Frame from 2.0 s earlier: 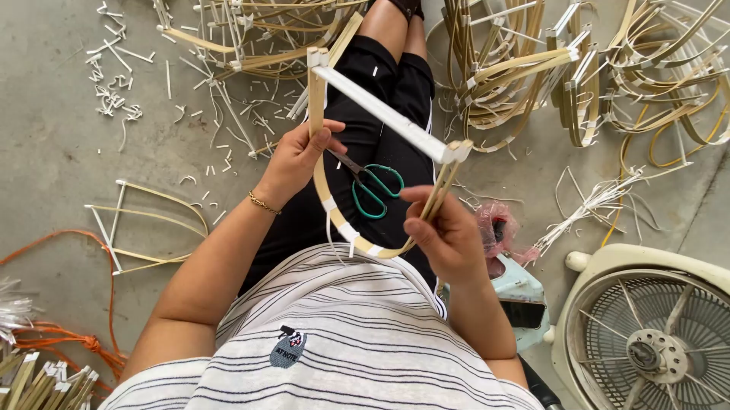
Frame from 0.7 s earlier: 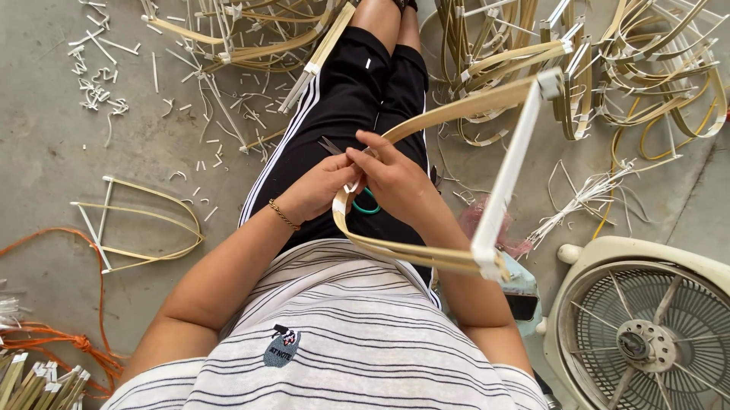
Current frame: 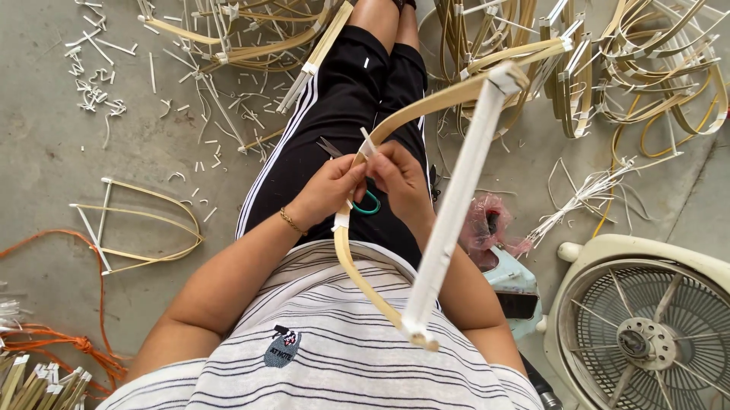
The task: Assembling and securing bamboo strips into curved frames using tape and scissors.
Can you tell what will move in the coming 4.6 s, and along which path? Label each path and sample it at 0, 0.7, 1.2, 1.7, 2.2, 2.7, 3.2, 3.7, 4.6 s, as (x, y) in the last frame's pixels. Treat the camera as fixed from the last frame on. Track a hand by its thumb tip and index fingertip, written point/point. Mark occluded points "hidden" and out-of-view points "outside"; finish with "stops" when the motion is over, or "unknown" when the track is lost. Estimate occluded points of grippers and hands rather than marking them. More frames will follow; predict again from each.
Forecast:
U-shaped bamboo frame with white crossbar: (416, 199) (446, 166) (448, 173) (442, 182) (450, 170) (444, 180) (282, 149) (292, 102) (317, 99)
green-handled scissors: (356, 184) (356, 184) (356, 184) (356, 184) (356, 184) (356, 184) (355, 170) (364, 171) (362, 168)
left hand: (366, 166)/(372, 180) (359, 132)/(370, 138) (363, 144)/(361, 153) (354, 125)/(348, 132) (367, 144)/(361, 148) (349, 139)/(348, 148) (311, 115)/(334, 122) (324, 148)/(340, 140) (336, 155)/(351, 150)
right hand: (377, 160)/(371, 167) (369, 191)/(383, 182) (348, 182)/(366, 184) (380, 158)/(386, 179) (348, 192)/(360, 191) (363, 176)/(370, 195) (366, 190)/(377, 164) (370, 183)/(394, 165) (370, 176)/(396, 160)

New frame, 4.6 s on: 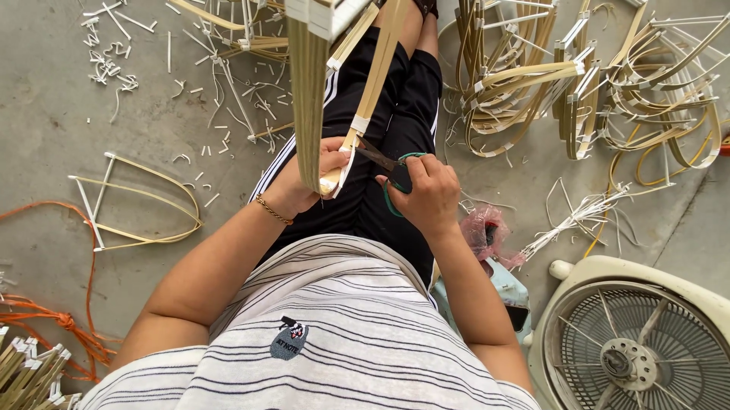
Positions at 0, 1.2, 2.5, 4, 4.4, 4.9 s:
U-shaped bamboo frame with white crossbar: (336, 97) (259, 132) (353, 171) (462, 206) (428, 121) (377, 164)
green-handled scissors: (394, 171) (385, 192) (390, 209) (364, 153) stops
left hand: (349, 154)/(363, 151) (344, 133)/(364, 132) (343, 124)/(358, 122) (340, 164)/(341, 153) (333, 149)/(325, 132) (324, 126)/(326, 123)
right hand: (379, 178)/(407, 165) (369, 199)/(396, 188) (361, 223)/(391, 204) (447, 161)/(424, 154) (438, 166)/(416, 169) (404, 210)/(406, 219)

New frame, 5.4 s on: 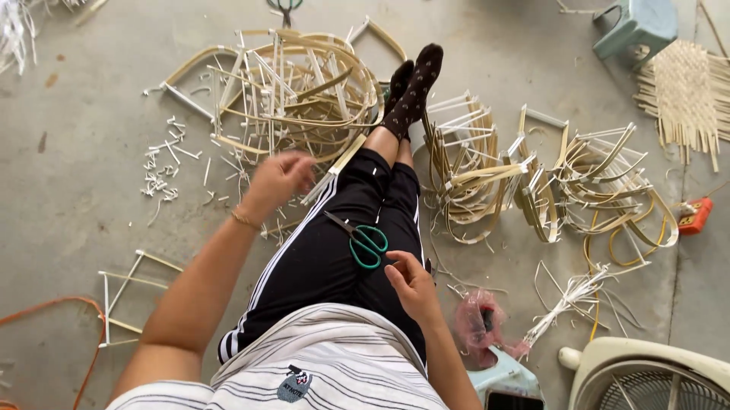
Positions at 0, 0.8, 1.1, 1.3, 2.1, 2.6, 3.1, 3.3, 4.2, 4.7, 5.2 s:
U-shaped bamboo frame with white crossbar: (319, 100) (319, 100) (319, 100) (319, 100) (349, 115) (343, 193) (315, 77) hidden hidden hidden hidden
green-handled scissors: (358, 237) (358, 237) (358, 237) (358, 237) (358, 237) (358, 237) (399, 223) (399, 229) (426, 206) (425, 202) (421, 208)
left hand: (307, 162)/(309, 161) outside (393, 389)/(417, 387) (300, 118)/(304, 119) (268, 134)/(272, 132) (273, 139)/(279, 141) (339, 224)/(329, 195) (351, 223)/(350, 199) (326, 187)/(321, 161) (320, 183)/(314, 160) (321, 195)/(314, 174)
right hand: (388, 269)/(389, 254) (364, 241)/(372, 219) (365, 242)/(372, 219) (363, 246)/(371, 223) (365, 247)/(371, 226) (366, 245)/(372, 226) (396, 220)/(396, 215) (407, 220)/(396, 221) (433, 194)/(414, 195) (430, 191)/(412, 192) (427, 199)/(409, 200)

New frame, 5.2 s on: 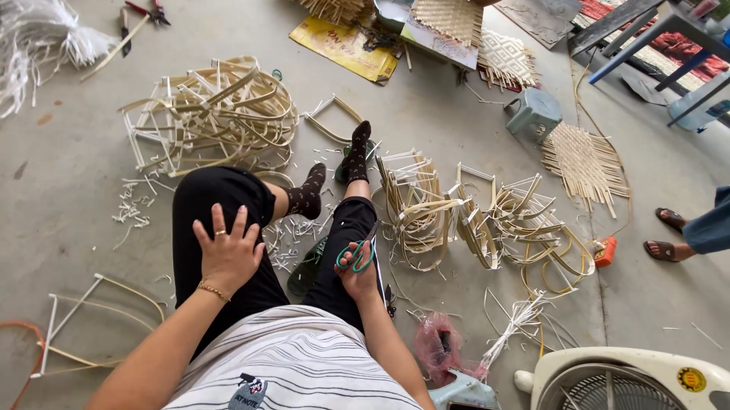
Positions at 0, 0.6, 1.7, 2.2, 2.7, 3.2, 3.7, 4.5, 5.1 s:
green-handled scissors: (360, 251) (356, 287) hidden hidden hidden hidden hidden hidden hidden
U-shaped bamboo frame with loose white ties: hidden hidden hidden (438, 246) (459, 244) (466, 233) (402, 239) (376, 249) (374, 257)
left hand: (260, 246)/(253, 226) (295, 270)/(293, 249) (295, 220)/(288, 205) (297, 224)/(289, 210) (297, 224)/(289, 209) (294, 224)/(287, 209) (343, 257)/(348, 243) (334, 263)/(342, 268) (331, 266)/(340, 268)
right hand: (368, 244)/(352, 246) (378, 278)/(356, 274) (391, 297)/(395, 298) (447, 247)/(439, 246) (475, 248)/(471, 246) (453, 242)/(453, 234) (436, 292)/(415, 287) (391, 301)/(372, 303) (371, 281)/(353, 282)

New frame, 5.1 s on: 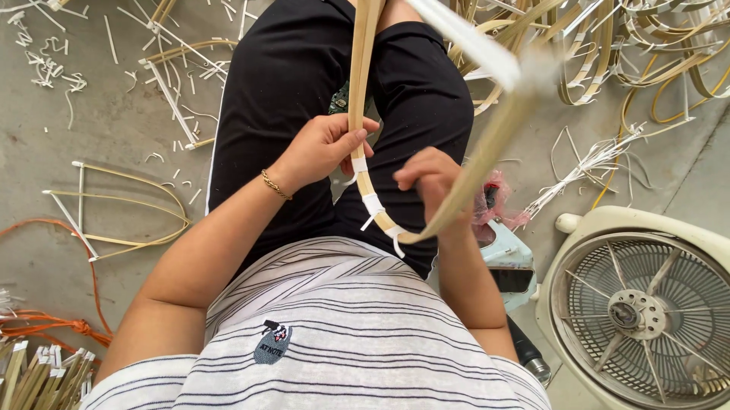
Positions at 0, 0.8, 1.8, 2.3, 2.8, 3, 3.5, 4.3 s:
U-shaped bamboo frame with loose white ties: (433, 131) (478, 122) (450, 130) (453, 128) (468, 148) (448, 163) (416, 69) (439, 92)
left hand: (365, 132)/(378, 132) (363, 117)/(357, 124) (341, 81)/(333, 83) (359, 112)/(352, 139) (361, 119)/(357, 131) (362, 119)/(353, 123) (334, 98)/(336, 111) (345, 111)/(334, 113)
right hand: (429, 192)/(400, 184) (379, 161)/(374, 171) (368, 164)/(353, 154) (347, 201)/(376, 174) (370, 141)/(385, 160) (371, 127)/(379, 150) (391, 141)/(396, 142) (362, 107)/(366, 118)

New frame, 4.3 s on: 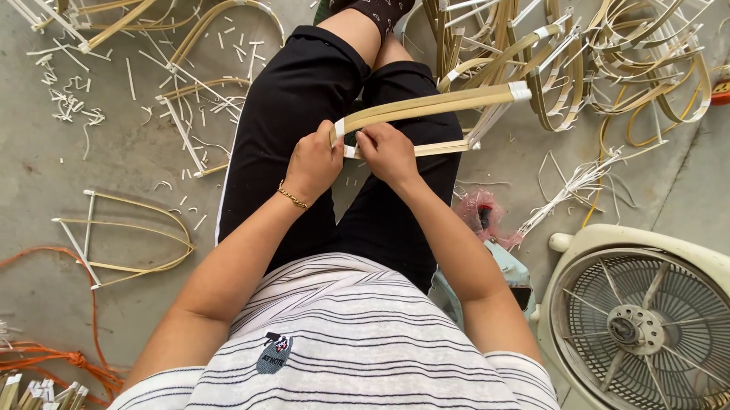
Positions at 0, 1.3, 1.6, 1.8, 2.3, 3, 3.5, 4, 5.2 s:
green-handled scissors: hidden hidden hidden hidden hidden hidden hidden (414, 175) (375, 216)
U-shaped bamboo frame with loose white ties: (428, 120) hidden (411, 79) (412, 60) (389, 32) (398, 61) (390, 122) (326, 79) (217, 180)

